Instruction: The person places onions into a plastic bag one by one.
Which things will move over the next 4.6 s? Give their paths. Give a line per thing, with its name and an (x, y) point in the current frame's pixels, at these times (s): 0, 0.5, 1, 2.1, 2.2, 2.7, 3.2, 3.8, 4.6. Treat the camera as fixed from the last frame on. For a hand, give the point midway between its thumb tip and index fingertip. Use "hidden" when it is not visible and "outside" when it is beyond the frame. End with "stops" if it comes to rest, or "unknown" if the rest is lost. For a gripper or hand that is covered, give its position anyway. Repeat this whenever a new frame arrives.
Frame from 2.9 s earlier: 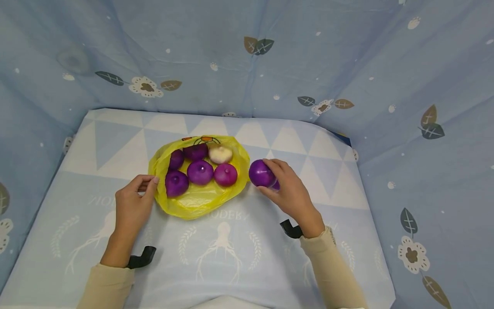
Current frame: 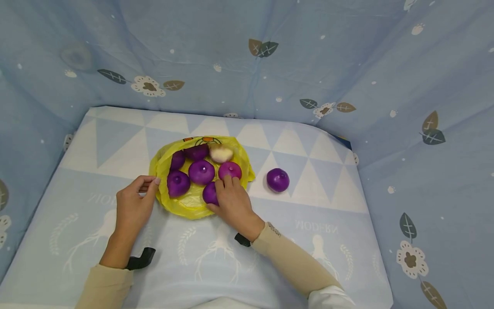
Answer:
purple onion: (278, 179) (278, 179) (278, 179) (278, 179) (278, 179) (277, 179) (278, 180) (276, 179) (228, 190)
right hand: (210, 197) (209, 195) (246, 179) (274, 175) (274, 176) (274, 179) (274, 180) (272, 179) (223, 190)

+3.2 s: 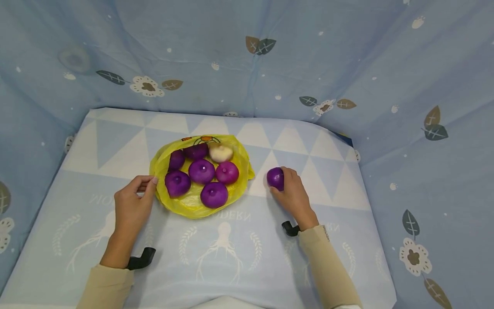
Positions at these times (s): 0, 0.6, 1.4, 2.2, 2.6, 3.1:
purple onion: (277, 179) (274, 177) (226, 189) (188, 192) (184, 196) (188, 202)
right hand: (274, 178) (271, 178) (222, 190) (185, 193) (181, 196) (184, 201)

